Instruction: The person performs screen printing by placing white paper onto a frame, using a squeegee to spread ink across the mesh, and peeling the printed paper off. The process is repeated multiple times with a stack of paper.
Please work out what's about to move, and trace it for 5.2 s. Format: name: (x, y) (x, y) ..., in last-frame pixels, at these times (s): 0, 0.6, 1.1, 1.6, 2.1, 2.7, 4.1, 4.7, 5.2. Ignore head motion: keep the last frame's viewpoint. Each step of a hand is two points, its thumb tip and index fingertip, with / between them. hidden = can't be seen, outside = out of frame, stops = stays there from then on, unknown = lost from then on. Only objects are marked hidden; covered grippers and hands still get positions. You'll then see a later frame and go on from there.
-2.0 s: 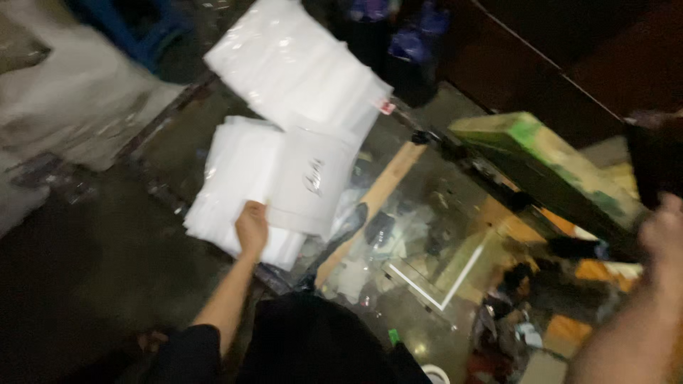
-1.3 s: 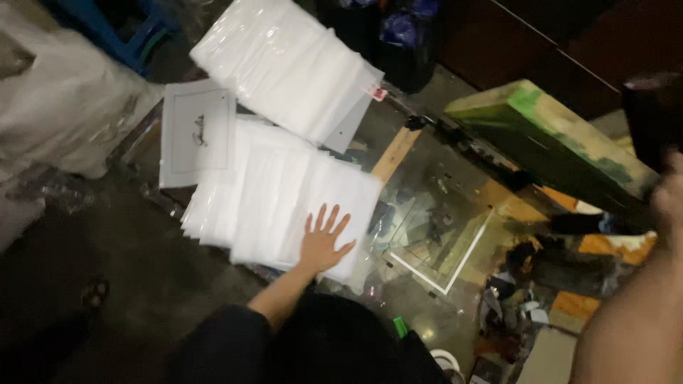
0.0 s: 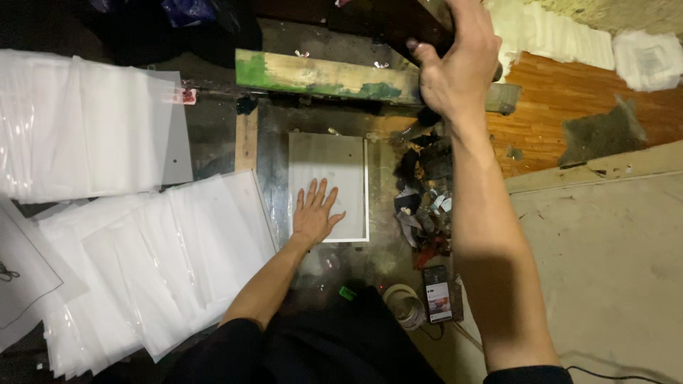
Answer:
wooden screen printing frame: (368, 81) (360, 111) (325, 174) (324, 174) (326, 176) (324, 175) (375, 76) (366, 92) (352, 121)
wooden squeegee: (411, 23) (396, 61) (342, 179) (333, 205) (333, 233) (335, 186) (417, 15) (442, 51) (410, 115)
translucent white sheet: hidden hidden hidden hidden hidden hidden (226, 236) (326, 188) (326, 183)
left hand: (342, 213)/(335, 188) (328, 212)/(315, 190) (256, 252)/(272, 255) (260, 251)/(279, 266) (266, 252)/(282, 262) (263, 250)/(262, 250) (260, 264)/(256, 240) (354, 221)/(350, 195) (355, 217)/(350, 192)
right hand: (414, 46)/outside (413, 91)/(429, 52) (345, 189)/(338, 172) (337, 226)/(332, 198) (339, 250)/(332, 227) (341, 201)/(336, 180) (424, 40)/outside (419, 50)/(448, 32) unknown

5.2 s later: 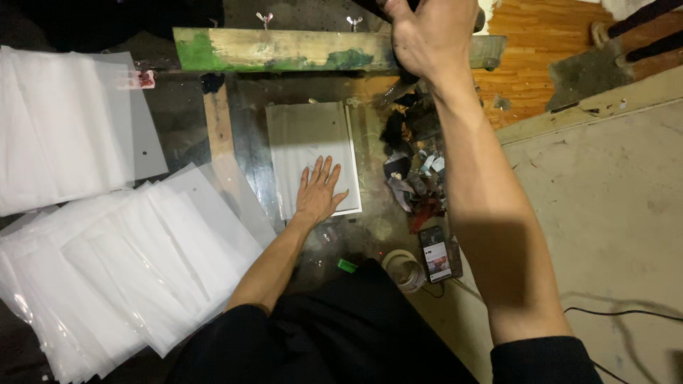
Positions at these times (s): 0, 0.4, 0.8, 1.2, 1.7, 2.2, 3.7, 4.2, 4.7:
wooden screen printing frame: (329, 90) (322, 114) (316, 133) (312, 154) (312, 154) (306, 148) (355, 24) (355, 16) (339, 26)
wooden squeegee: (390, 77) (370, 130) (354, 172) (312, 83) (331, 195) (312, 115) outside outside outside
translucent white sheet: (312, 160) (311, 163) hidden hidden hidden hidden (100, 226) (73, 230) (73, 230)
translucent white sheet: hidden hidden hidden hidden hidden hidden (226, 224) (247, 191) (311, 160)
left hand: (346, 192)/(338, 166) (345, 194)/(337, 167) (283, 239)/(271, 225) (253, 240)/(284, 249) (253, 237)/(281, 242) (252, 238)/(268, 242) (103, 270)/(91, 284) (287, 218)/(284, 197) (346, 189)/(340, 162)

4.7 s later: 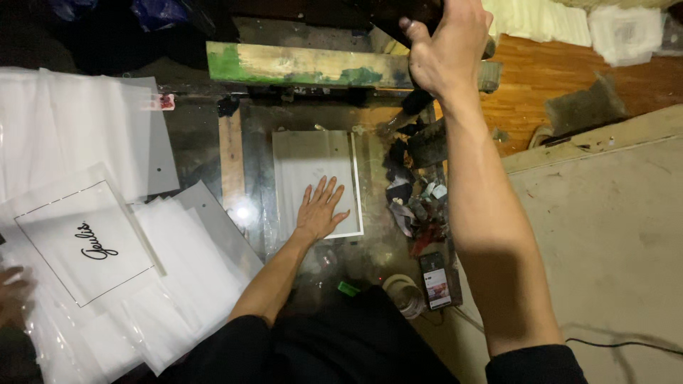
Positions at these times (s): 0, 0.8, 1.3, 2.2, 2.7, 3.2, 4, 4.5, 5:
wooden screen printing frame: (347, 67) (320, 128) (314, 174) (313, 170) (316, 177) (338, 110) (362, 66) (350, 71) (343, 74)
wooden squeegee: (416, 16) (372, 106) (321, 113) (326, 207) (325, 170) (388, 66) outside (386, 8) (389, 15)
translucent white sheet: (315, 183) (309, 205) (309, 205) (309, 205) (309, 205) (309, 205) (309, 205) (309, 205) hidden
translucent white sheet: hidden hidden hidden hidden hidden hidden hidden (286, 201) (315, 180)
left hand: (348, 212)/(343, 187) (339, 227)/(322, 209) (302, 263)/(303, 272) (312, 267)/(310, 262) (311, 272)/(310, 266) (273, 197)/(259, 191) (192, 270)/(159, 260) (326, 228)/(322, 203) (354, 216)/(348, 187)
right hand: (407, 22)/outside (397, 130)/(402, 115) (316, 132)/(317, 104) (327, 217)/(324, 199) (326, 183)/(324, 160) (401, 101)/(407, 65) (407, 20)/outside (395, 31)/outside (388, 34)/outside

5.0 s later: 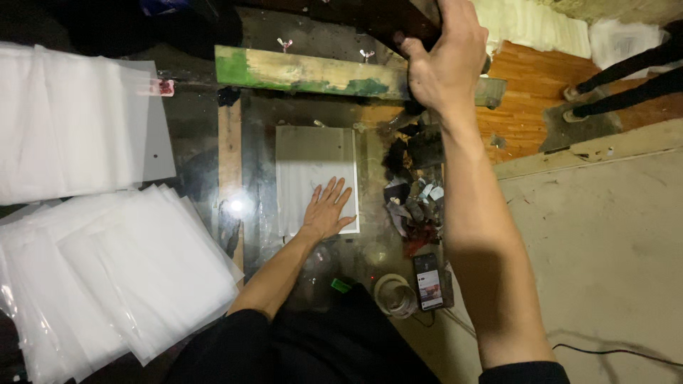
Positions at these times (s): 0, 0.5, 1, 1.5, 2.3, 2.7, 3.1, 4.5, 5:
wooden screen printing frame: (355, 77) (329, 132) (318, 162) (314, 163) (312, 166) (321, 154) (353, 110) (352, 86) (351, 81)
wooden squeegee: (406, 21) (375, 136) (333, 104) (329, 220) (318, 116) (354, 199) (399, 54) (393, 17) (394, 19)
translucent white sheet: (316, 180) (318, 212) hidden hidden hidden hidden (309, 194) (10, 280) hidden
left hand: (353, 217)/(349, 189) (316, 232)/(295, 215) (283, 254)/(280, 262) (281, 257)/(278, 260) (278, 266)/(279, 263) (291, 253)/(278, 246) (275, 212)/(269, 217) (347, 201)/(340, 173) (349, 203)/(340, 174)
right hand: (402, 40)/outside (398, 152)/(398, 125) (336, 120)/(338, 97) (331, 230)/(327, 207) (321, 131)/(315, 109) (366, 212)/(361, 188) (411, 97)/(421, 48) (405, 57)/(422, 6) (398, 46)/outside

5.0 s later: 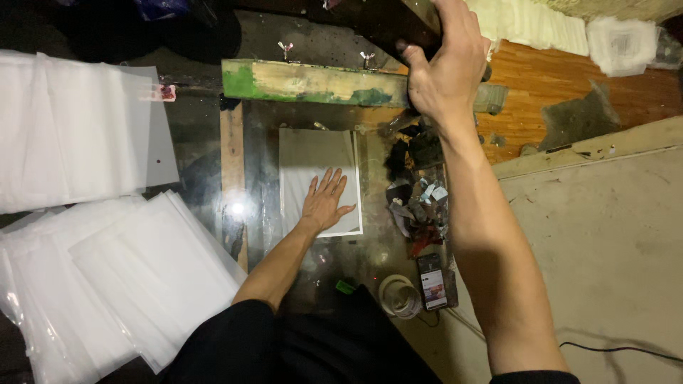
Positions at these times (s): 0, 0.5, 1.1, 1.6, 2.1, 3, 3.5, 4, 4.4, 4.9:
wooden screen printing frame: (357, 85) (324, 159) (315, 170) (316, 169) (317, 167) (342, 67) (362, 47) (384, 43) (358, 53) (358, 47)
wooden squeegee: (400, 23) (351, 199) (329, 194) (330, 224) (322, 146) outside outside outside outside (414, 2)
translucent white sheet: (318, 182) hidden hidden hidden hidden (287, 192) (78, 256) hidden hidden hidden
translucent white sheet: hidden hidden hidden hidden hidden hidden hidden (259, 230) (318, 180) (318, 180)
left hand: (353, 205)/(344, 177) (295, 261)/(272, 239) (283, 262)/(261, 253) (280, 264)/(255, 262) (279, 264)/(247, 247) (245, 218)/(243, 223) (212, 286)/(175, 257) (302, 244)/(297, 222) (355, 208)/(348, 177) (358, 206)/(350, 176)
right hand: (404, 50)/(427, 2) (360, 202)/(351, 182) (329, 209)/(326, 186) (329, 233)/(325, 212) (324, 168)/(319, 142) (405, 35)/outside outside/(446, 25) (435, 6)/outside (407, 20)/outside (407, 2)/outside

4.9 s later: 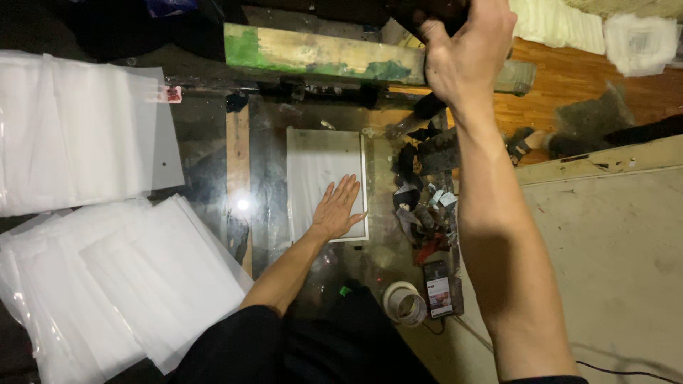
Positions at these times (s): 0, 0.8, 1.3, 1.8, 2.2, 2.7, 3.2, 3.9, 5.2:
wooden screen printing frame: (371, 61) (333, 160) (324, 178) (321, 178) (324, 172) (360, 114) (347, 50) (381, 66) (322, 174)
wooden squeegee: (432, 16) (359, 204) (331, 160) (326, 143) (338, 184) (417, 58) outside outside (342, 227)
translucent white sheet: (326, 185) hidden hidden hidden hidden (322, 188) (120, 225) (15, 255) (15, 255)
left hand: (365, 213)/(358, 182) (262, 264)/(264, 245) (253, 262)/(273, 264) (251, 266)/(266, 264) (251, 263)/(265, 262) (280, 219)/(274, 222) (97, 282)/(103, 289) (240, 303)/(240, 278) (294, 265)/(284, 263)
right hand: (424, 16)/outside (368, 216)/(362, 192) (329, 178)/(324, 143) (330, 152)/(321, 132) (338, 200)/(338, 176) (431, 91)/(440, 56) (444, 28)/(445, 10) (449, 29)/outside (354, 217)/(346, 203)

